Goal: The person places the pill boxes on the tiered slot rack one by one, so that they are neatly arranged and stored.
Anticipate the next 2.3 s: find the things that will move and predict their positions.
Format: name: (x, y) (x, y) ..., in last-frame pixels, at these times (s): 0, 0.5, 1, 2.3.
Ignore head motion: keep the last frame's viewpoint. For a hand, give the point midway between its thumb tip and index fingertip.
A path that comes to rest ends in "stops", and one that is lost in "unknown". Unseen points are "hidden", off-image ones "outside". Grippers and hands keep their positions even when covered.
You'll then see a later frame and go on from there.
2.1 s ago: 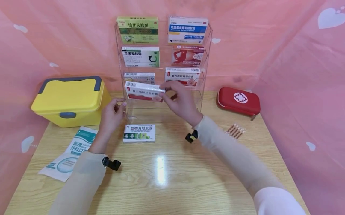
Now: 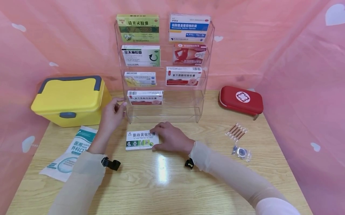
green and white pill box: (142, 140) (142, 140) (145, 134) (184, 90)
right hand: (157, 140) (159, 137) (163, 131) (204, 86)

